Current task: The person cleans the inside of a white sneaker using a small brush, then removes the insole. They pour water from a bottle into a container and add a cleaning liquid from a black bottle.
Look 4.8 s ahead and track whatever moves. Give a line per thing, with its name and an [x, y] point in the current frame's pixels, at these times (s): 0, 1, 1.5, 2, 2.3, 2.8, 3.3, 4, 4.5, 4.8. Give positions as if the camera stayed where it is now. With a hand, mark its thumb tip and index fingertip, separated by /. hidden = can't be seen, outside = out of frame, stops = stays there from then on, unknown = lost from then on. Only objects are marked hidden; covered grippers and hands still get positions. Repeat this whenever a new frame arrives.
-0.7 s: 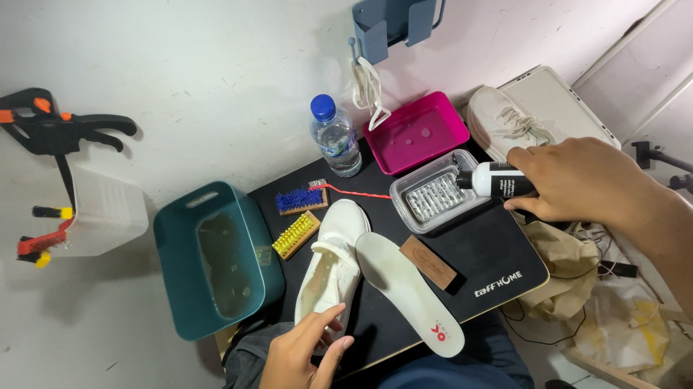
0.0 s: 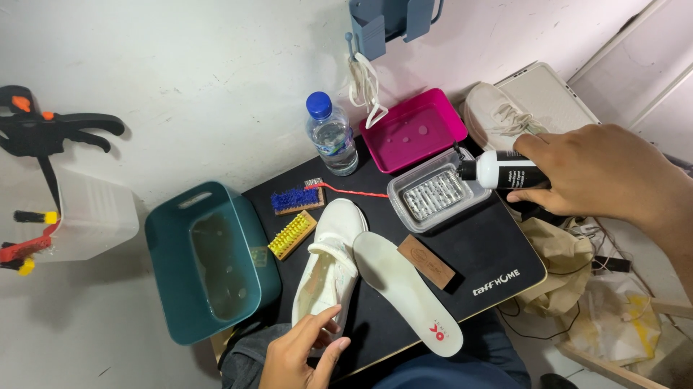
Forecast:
black and white cleaner bottle: [507, 171] [510, 167] [509, 164] [508, 164] [508, 165] [509, 166] [511, 177] [469, 235] [432, 302] [419, 311]
left hand: [346, 336]/[342, 309] [346, 332]/[342, 306] [347, 332]/[342, 303] [346, 331]/[341, 302] [346, 330]/[342, 302] [348, 330]/[340, 302] [347, 331]/[341, 306] [411, 302]/[397, 264] [432, 295]/[420, 278] [412, 303]/[400, 280]
right hand: [518, 203]/[533, 158] [518, 200]/[536, 155] [518, 200]/[537, 154] [516, 198]/[534, 150] [514, 199]/[533, 151] [504, 200]/[523, 147] [487, 203]/[510, 153] [441, 260]/[461, 216] [409, 329]/[406, 269] [395, 334]/[402, 300]

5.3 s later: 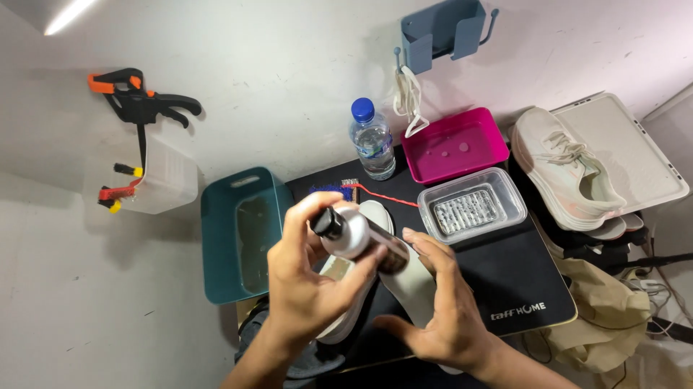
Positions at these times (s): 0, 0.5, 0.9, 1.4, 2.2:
black and white cleaner bottle: [361, 238] [330, 163] [317, 160] stops
brown wooden brush: [447, 273] [447, 273] [447, 273] [446, 273] [485, 197]
white insole with red logo: [417, 291] [417, 291] [417, 291] [417, 291] [402, 308]
left hand: [383, 253]/[338, 199] [338, 174]/[326, 149] [327, 164]/[307, 139] [419, 316]/[398, 314] [383, 320]/[389, 302]
right hand: [379, 323]/[415, 241] [432, 294]/[444, 271] [445, 283]/[458, 267] [450, 292]/[455, 260] [497, 216]/[490, 183]

